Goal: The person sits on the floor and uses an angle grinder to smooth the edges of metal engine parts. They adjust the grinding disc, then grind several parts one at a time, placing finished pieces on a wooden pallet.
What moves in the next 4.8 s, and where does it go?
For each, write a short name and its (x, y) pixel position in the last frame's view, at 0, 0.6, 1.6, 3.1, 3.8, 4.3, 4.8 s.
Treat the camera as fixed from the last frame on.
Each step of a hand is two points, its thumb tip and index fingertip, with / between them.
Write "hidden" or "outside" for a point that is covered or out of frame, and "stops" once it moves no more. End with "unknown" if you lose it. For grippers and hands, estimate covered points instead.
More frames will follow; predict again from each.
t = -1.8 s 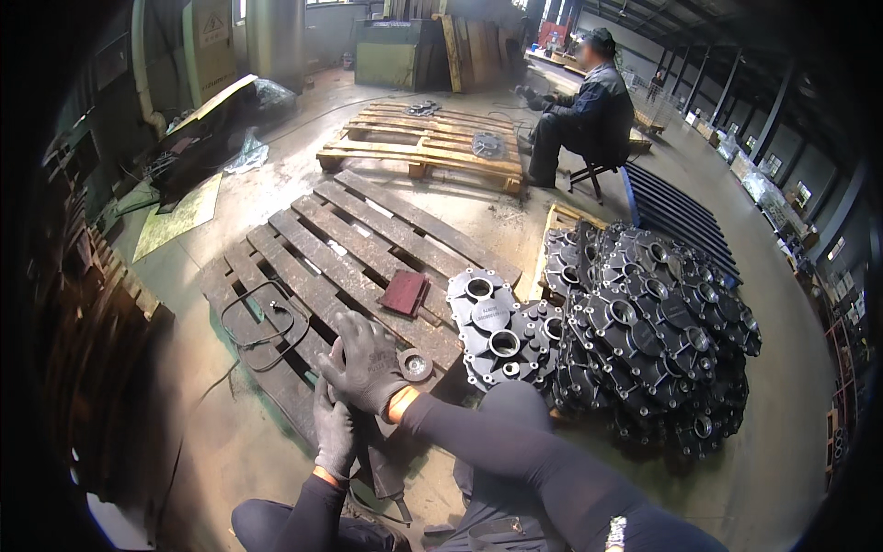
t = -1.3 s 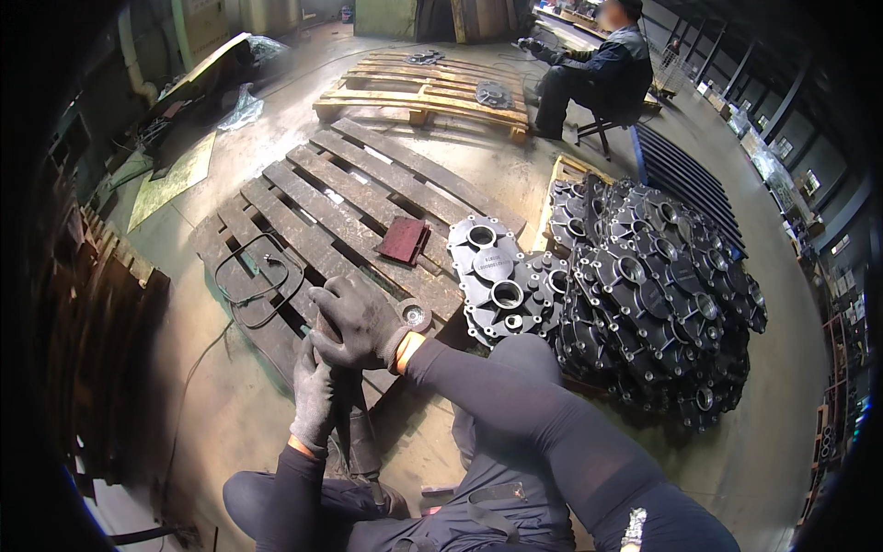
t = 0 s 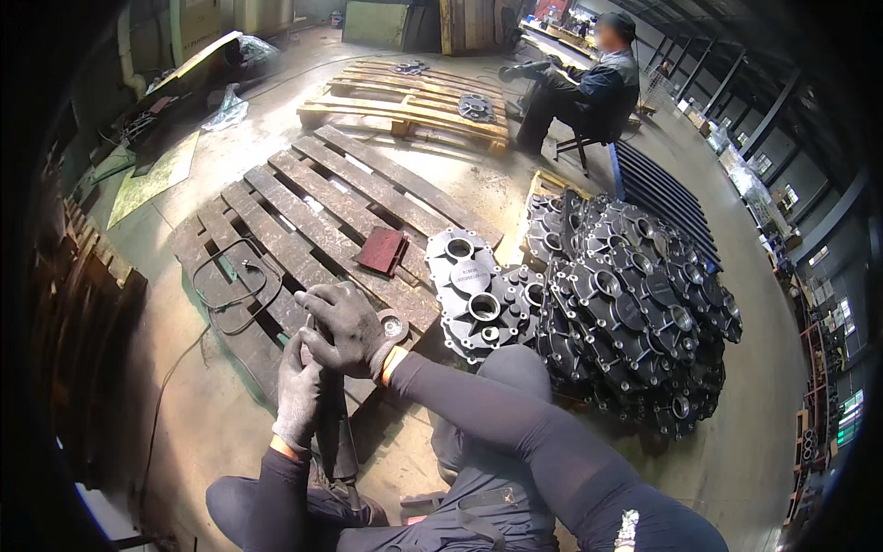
angle grinder: (331, 407) (293, 375) (294, 388) (302, 447) (305, 440) (305, 436) (317, 425)
small worn flap disc: hidden (305, 347) (307, 355) (285, 376) (293, 367) (295, 359) (307, 347)
small metal lock nut: hidden hidden hidden hidden (296, 367) (299, 356) (311, 346)
left hand: (318, 351)/(316, 327) (306, 375)/(270, 340) (304, 387)/(269, 350) (294, 396)/(270, 367) (285, 391)/(286, 373) (286, 381)/(295, 367) (299, 368)/(305, 359)
right hand: (304, 334)/(300, 294) (299, 313)/(295, 312) (303, 325)/(296, 324) (275, 378)/(269, 341) (298, 363)/(307, 360) (297, 359)/(296, 344) (310, 354)/(305, 340)

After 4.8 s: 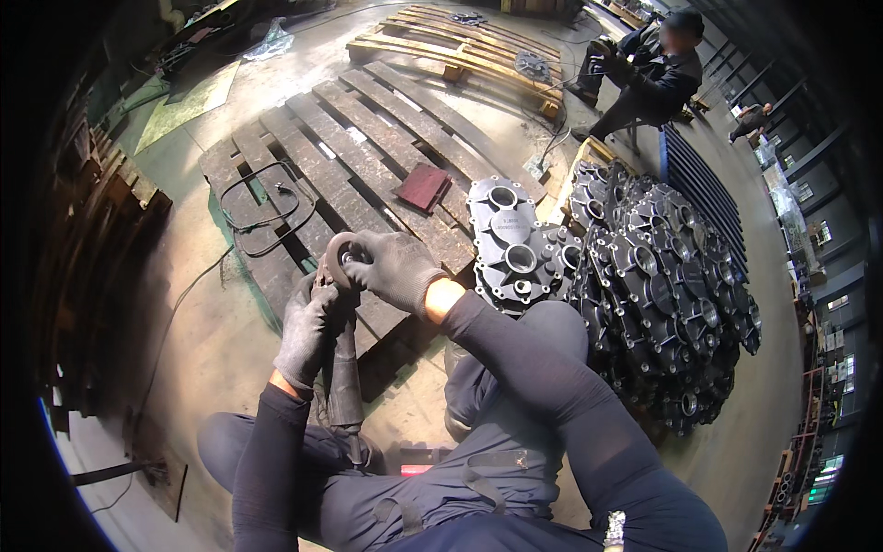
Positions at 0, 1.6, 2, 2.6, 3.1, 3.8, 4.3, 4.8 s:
angle grinder: (341, 348) (325, 357) (325, 356) (351, 333) (345, 338) (326, 360) stops
small worn flap disc: (344, 259) (285, 300) (301, 280) (364, 247) (349, 253) (289, 299) (290, 302) (298, 299)
small metal lock nut: (349, 258) (330, 271) (329, 268) (358, 248) (347, 252) (330, 277) (333, 279) (344, 260)
left hand: (331, 281)/(337, 274) (315, 295)/(321, 281) (314, 299)/(323, 287) (343, 275)/(355, 272) (339, 277)/(348, 273) (316, 303)/(325, 287) stops
right hand: (347, 267)/(342, 252) (325, 281)/(334, 262) (327, 277)/(338, 255) (356, 257)/(352, 241) (346, 267)/(345, 244) (322, 290)/(320, 264) (331, 292)/(330, 268) (342, 256)/(343, 253)

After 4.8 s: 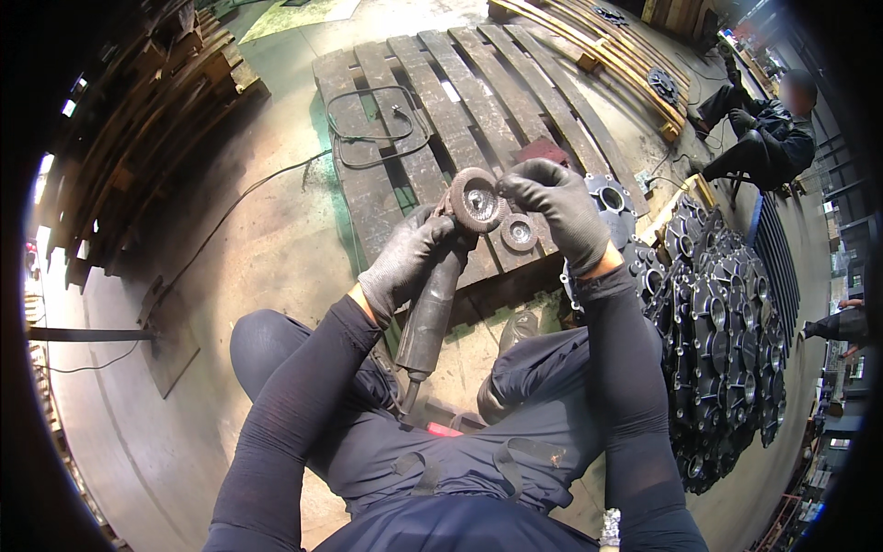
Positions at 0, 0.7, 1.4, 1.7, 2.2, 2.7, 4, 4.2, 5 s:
angle grinder: (437, 287) (425, 275) (415, 253) (416, 242) (426, 232) (404, 244) (383, 305) (388, 307) (381, 310)
small worn flap disc: (477, 199) (516, 190) (482, 316) stops
larger new flap disc: (519, 233) (519, 233) (519, 233) (519, 233) (529, 229) (520, 228) (456, 183) stops
small metal lock nut: (502, 185) hidden hidden hidden hidden hidden (489, 201) (470, 198) hidden
left hand: (450, 219)/(462, 208) (432, 206)/(447, 209) (411, 177)/(426, 181) (407, 172)/(423, 173) (417, 173)/(426, 169) (411, 177)/(416, 165) (387, 224)/(406, 197) (388, 219)/(415, 205) (383, 225)/(411, 208)
right hand: (505, 179)/(502, 178) (535, 191)/(533, 191) (492, 307)/(496, 303) (514, 261)/(514, 258) (518, 231)/(521, 238) (528, 224)/(528, 230) (493, 188)/(480, 198) (478, 179)/(467, 174) (436, 155)/(433, 135)

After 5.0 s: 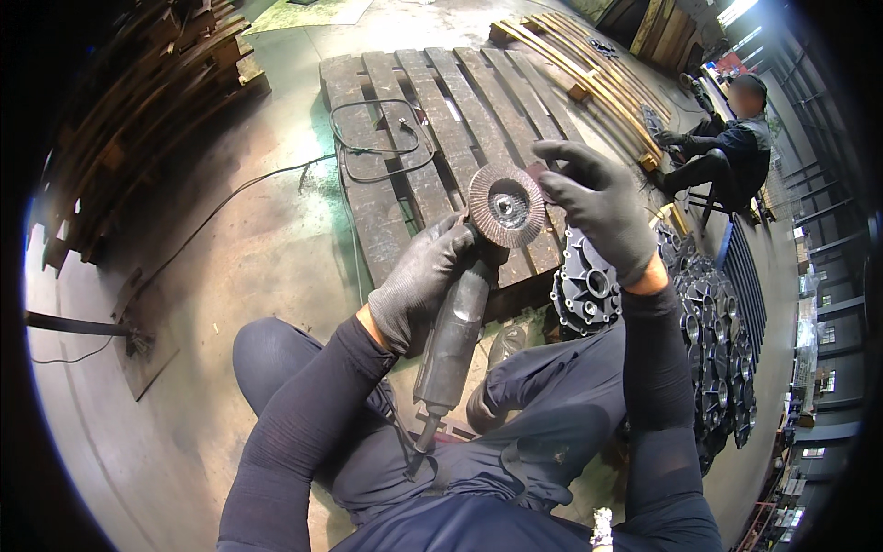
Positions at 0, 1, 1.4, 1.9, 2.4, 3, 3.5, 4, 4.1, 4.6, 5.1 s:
angle grinder: (464, 310) (507, 283) (499, 288) (484, 301) (474, 313) (472, 311) (505, 290) (524, 283) (522, 284) (511, 287) (490, 299)
larger new flap disc: (506, 206) (560, 198) (558, 200) (534, 209) (522, 221) (518, 220) (565, 199) (587, 196) (584, 196) (570, 200) (543, 213)
small metal lock nut: hidden (565, 237) (565, 238) (544, 222) (520, 229) (514, 226) (537, 213) (557, 206) (554, 207) (543, 212) (537, 222)
left hand: (482, 231)/(495, 219) (515, 219)/(528, 225) (516, 227)/(524, 228) (503, 230)/(508, 231) (496, 243)/(504, 238) (494, 243)/(502, 242) (526, 232)/(533, 226) (539, 222)/(543, 227) (537, 224)/(542, 229) (530, 231)/(534, 224) (513, 234)/(518, 234)
right hand: (542, 177)/(534, 159) (562, 220)/(550, 226) (564, 216)/(553, 222) (555, 214)/(544, 207) (531, 224)/(530, 209) (521, 238)/(517, 216) (537, 217)/(543, 205) (555, 210)/(560, 199) (555, 215)/(558, 199) (544, 217)/(551, 206) (551, 227)/(547, 207)

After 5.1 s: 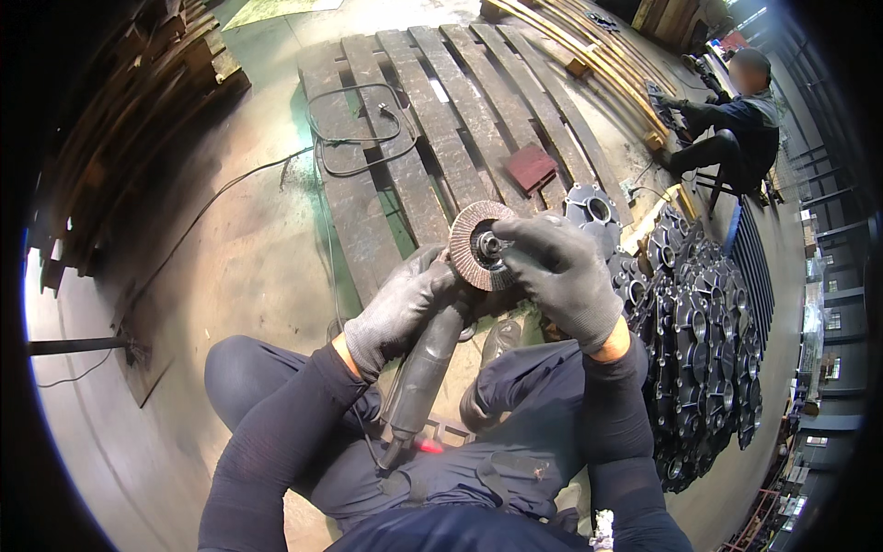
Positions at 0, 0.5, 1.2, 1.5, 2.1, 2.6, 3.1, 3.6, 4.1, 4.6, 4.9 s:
angle grinder: (439, 338) (436, 341) (436, 340) (435, 342) (435, 343) (422, 418) (428, 337) (521, 331) (505, 323) (484, 323) (481, 332)
larger new flap disc: (487, 246) (484, 248) (484, 242) (480, 243) (488, 252) (475, 345) (519, 276) (553, 218) (538, 218) (515, 218) (524, 222)
left hand: (462, 261)/(476, 253) (460, 262)/(478, 259) (459, 268)/(475, 250) (456, 267)/(472, 251) (462, 267)/(471, 256) (432, 340)/(449, 316) (449, 265)/(466, 266) (553, 250)/(550, 261) (521, 235)/(530, 267) (506, 235)/(511, 226) (504, 273)/(505, 235)
right hand: (511, 251)/(504, 225) (518, 258)/(503, 237) (517, 256)/(507, 239) (515, 260)/(505, 243) (487, 254)/(493, 240) (424, 379)/(438, 279) (464, 260)/(462, 214) (549, 249)/(562, 192) (523, 241)/(535, 182) (500, 215)/(515, 165) (495, 216)/(512, 175)

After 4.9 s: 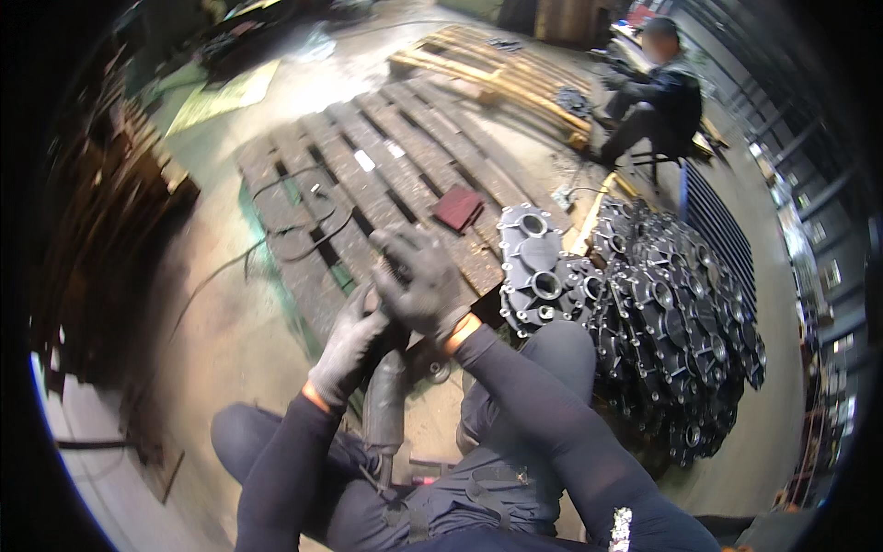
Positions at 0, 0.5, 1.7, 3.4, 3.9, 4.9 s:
angle grinder: (388, 366) (365, 387) (338, 367) (329, 286) (347, 266) (464, 253)
larger new flap disc: (396, 270) (373, 295) (312, 287) (361, 276) (379, 265) hidden
black power cord with plug: (316, 190) (316, 190) (316, 190) (311, 187) (366, 158) (453, 245)
left hand: (387, 315)/(391, 285) (374, 345)/(372, 309) (328, 320)/(311, 300) (324, 295)/(319, 275) (349, 279)/(344, 255) (463, 239)/(467, 239)
right hand: (369, 273)/(375, 237) (356, 291)/(352, 261) (358, 349)/(363, 331) (320, 196)/(324, 193) (379, 151)/(380, 152) (560, 217)/(566, 217)

